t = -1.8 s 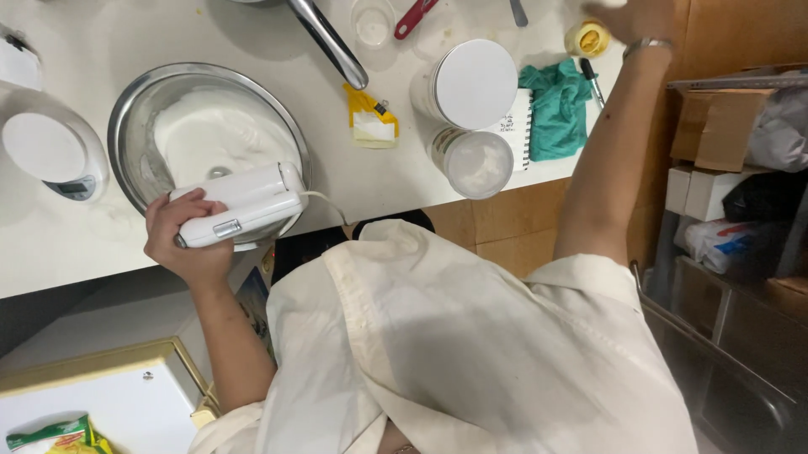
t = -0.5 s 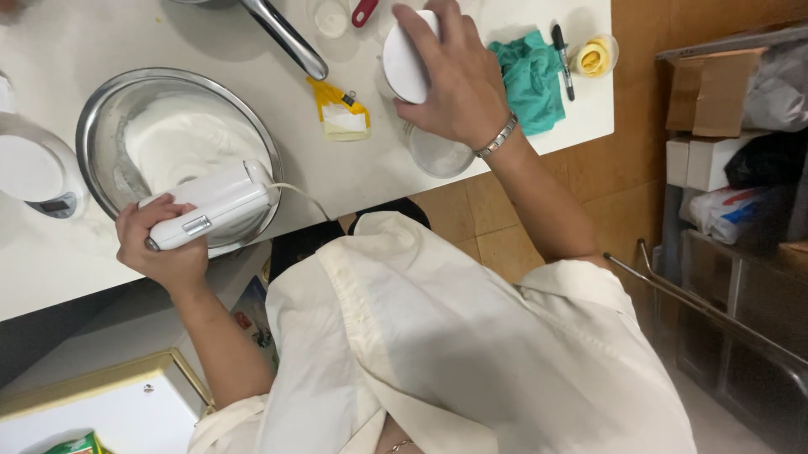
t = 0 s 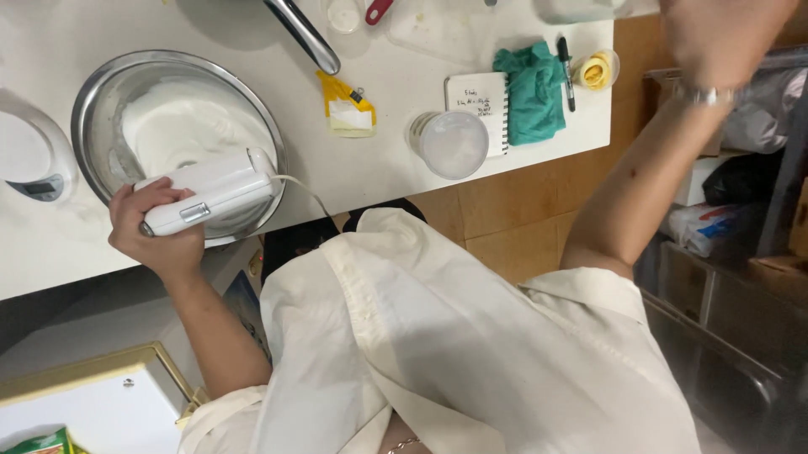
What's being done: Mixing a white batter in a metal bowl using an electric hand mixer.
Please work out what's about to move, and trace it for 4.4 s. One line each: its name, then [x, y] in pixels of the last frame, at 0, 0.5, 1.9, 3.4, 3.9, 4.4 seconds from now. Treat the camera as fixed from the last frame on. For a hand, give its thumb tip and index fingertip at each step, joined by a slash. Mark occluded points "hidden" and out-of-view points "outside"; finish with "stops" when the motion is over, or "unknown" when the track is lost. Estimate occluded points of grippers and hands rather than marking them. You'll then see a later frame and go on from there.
white electric hand mixer: [208, 192] [208, 190] [223, 192] [226, 195] stops
tall clear jar with silver-white lid: [510, 29] [582, 8] outside stops
clear rectangular plastic container: [437, 33] [437, 33] [437, 33] [489, 96] hidden hidden
left hand: [183, 188]/[171, 197] [182, 188]/[171, 197] [204, 187]/[191, 198] [209, 188]/[197, 201] stops

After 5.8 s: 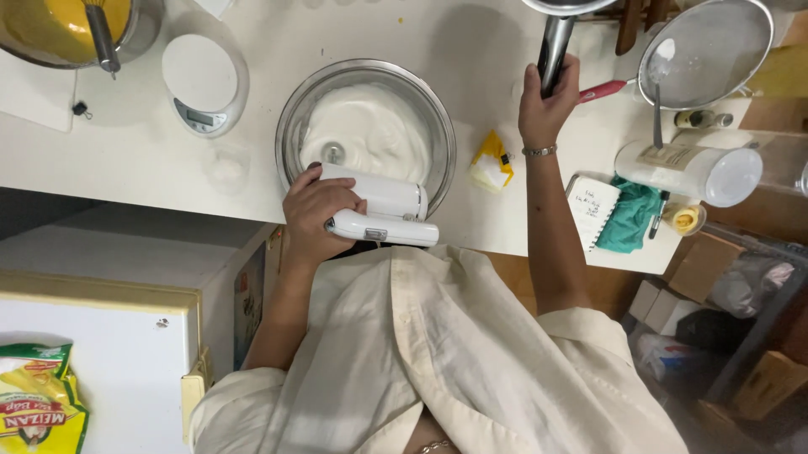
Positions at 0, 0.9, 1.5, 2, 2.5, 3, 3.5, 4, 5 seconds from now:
white electric hand mixer: [376, 209] [377, 210] [378, 213] [378, 211] [384, 212] [392, 216] [402, 218] [408, 222] [374, 188]
metal bowl of white batter: [366, 149] [366, 149] [366, 149] [366, 149] [366, 149] [366, 149] [366, 149] [366, 149] [389, 139]
steel saucepan with long handle: [567, 5] outside outside outside outside outside [274, 156] stops
left hand: [362, 199]/[353, 206] [364, 200]/[353, 208] [363, 202]/[352, 211] [362, 201]/[352, 211] [367, 202]/[357, 210] [377, 204]/[365, 209] [384, 209]/[383, 198] [400, 223]/[399, 198] [307, 164]/[312, 166]
right hand: [531, 63]/[546, 62] [557, 115]/[579, 102] [566, 163]/[590, 141] [579, 130]/[596, 120] outside outside [440, 196]/[421, 158] [419, 236]/[427, 217] [388, 217]/[392, 209]

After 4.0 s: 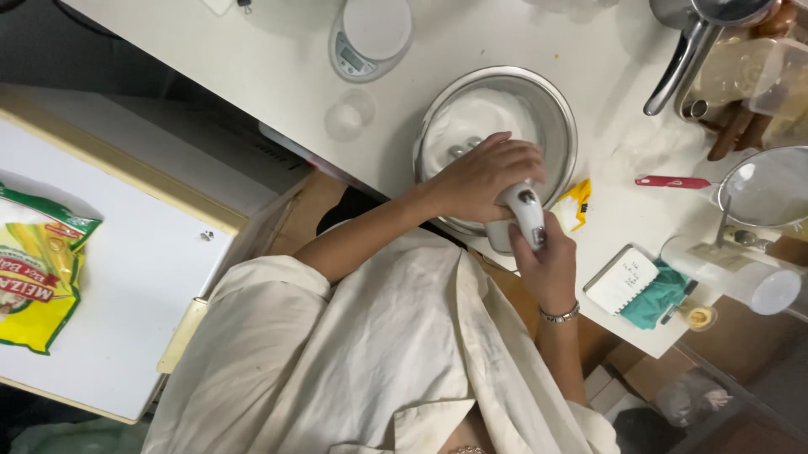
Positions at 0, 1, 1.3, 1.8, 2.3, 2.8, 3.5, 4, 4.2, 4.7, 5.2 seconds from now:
white electric hand mixer: [515, 212] [496, 172] [491, 202] [487, 180] [479, 179] [504, 222] [554, 193] [543, 171] [531, 167] [495, 179] [485, 208]
left hand: [512, 210]/[530, 185] [416, 133]/[413, 138] [412, 129]/[413, 141] [409, 127]/[412, 138] [407, 123]/[412, 136] [408, 111]/[423, 116] [417, 119]/[421, 139] [408, 120]/[431, 126] [411, 121]/[431, 132] [412, 114]/[430, 130] [407, 102]/[428, 121]
right hand: [515, 230]/[527, 217] [497, 201]/[502, 197] [497, 234]/[501, 226] [492, 210]/[496, 209] [486, 215]/[490, 207] [515, 257]/[519, 249] [564, 227]/[564, 226] [550, 212]/[553, 208] [536, 212]/[539, 205] [501, 225]/[507, 221] [491, 251]/[497, 246]

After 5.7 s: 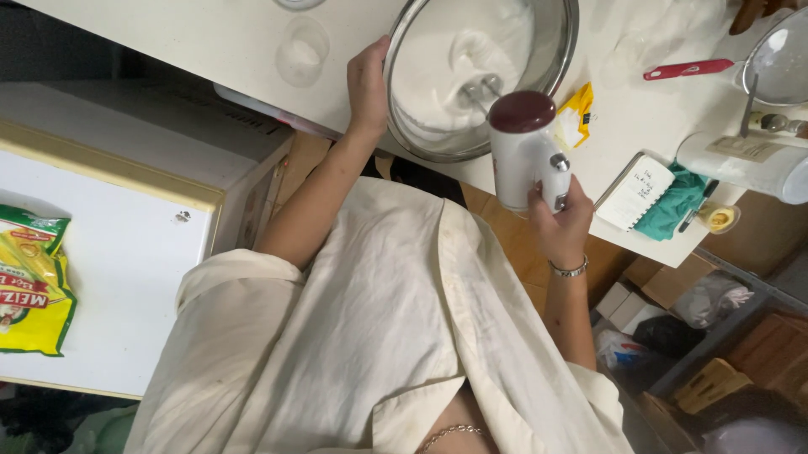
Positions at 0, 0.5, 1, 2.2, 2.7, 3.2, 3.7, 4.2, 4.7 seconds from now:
white electric hand mixer: [526, 149] [539, 109] [525, 110] [554, 121] [542, 90] [505, 96] [471, 130] [473, 159] [495, 170]
left hand: [381, 43]/[409, 59] [390, 49]/[398, 80] [388, 48]/[394, 80] [376, 49]/[402, 66] [380, 54]/[396, 81] [384, 54]/[393, 84] [379, 48]/[406, 65] [375, 41]/[402, 57] [370, 41]/[399, 45]
right hand: [536, 192]/[540, 188] [544, 162]/[548, 159] [531, 165]/[536, 160] [557, 166]/[562, 164] [547, 144]/[551, 140] [514, 153]/[519, 147] [487, 186]/[494, 180] [486, 208]/[494, 199] [509, 214]/[517, 211]

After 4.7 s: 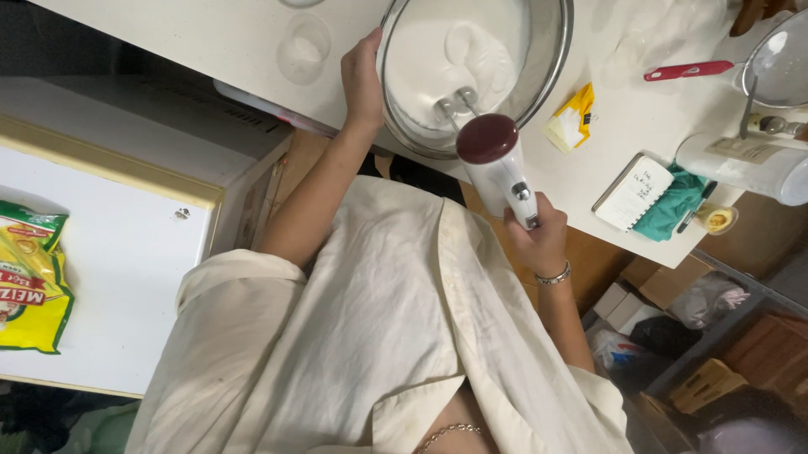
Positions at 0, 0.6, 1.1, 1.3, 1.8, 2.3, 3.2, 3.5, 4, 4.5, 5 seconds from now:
white electric hand mixer: [496, 168] [544, 139] [549, 103] [532, 95] [481, 109] [470, 150] [531, 144] [530, 125] [492, 142] [520, 149] [529, 114]
left hand: [371, 36]/[400, 41] [376, 37]/[405, 47] [379, 40]/[407, 57] [377, 39]/[407, 51] [377, 40]/[403, 61] [370, 39]/[398, 41] [372, 36]/[402, 40] [373, 35]/[403, 43] [369, 36]/[400, 42] [372, 38]/[403, 46] [377, 43]/[403, 62]
right hand: [509, 212]/[517, 210] [551, 182]/[556, 176] [551, 153]/[556, 149] [538, 146]/[545, 143] [497, 167]/[506, 162] [486, 200]/[494, 194] [536, 188]/[540, 184] [535, 173]/[538, 167] [505, 190]/[510, 185] [528, 192]/[536, 186] [535, 164]/[538, 157]

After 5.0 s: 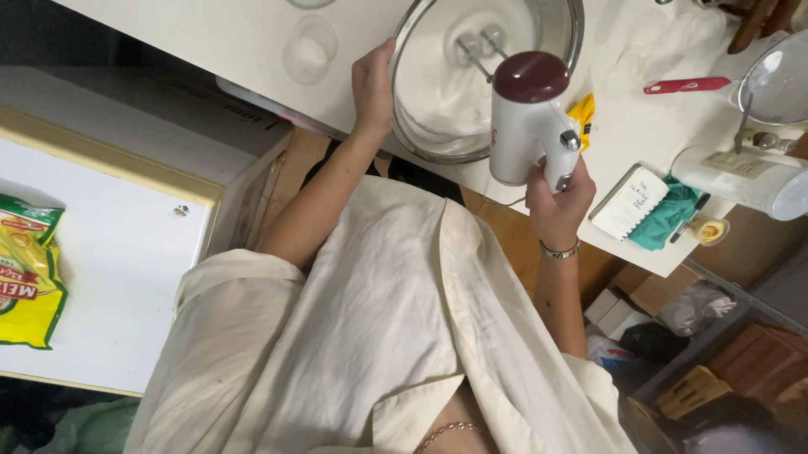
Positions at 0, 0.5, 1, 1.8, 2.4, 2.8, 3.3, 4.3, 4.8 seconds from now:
white electric hand mixer: [533, 119] [528, 98] [517, 141] [511, 175] [499, 147] [505, 117] [485, 126] [477, 163] [495, 171]
left hand: [385, 44]/[410, 64] [389, 48]/[404, 76] [385, 46]/[407, 68] [384, 43]/[412, 54] [389, 47]/[403, 75] [390, 49]/[393, 81] [390, 49]/[389, 83] [385, 39]/[408, 61] [384, 38]/[410, 54]
right hand: [538, 168]/[541, 161] [531, 154]/[536, 148] [523, 187]/[528, 184] [517, 214]/[521, 209] [506, 193]/[512, 186] [510, 171]/[514, 162] [493, 180]/[500, 173] [489, 211]/[497, 204] [503, 215]/[510, 212]

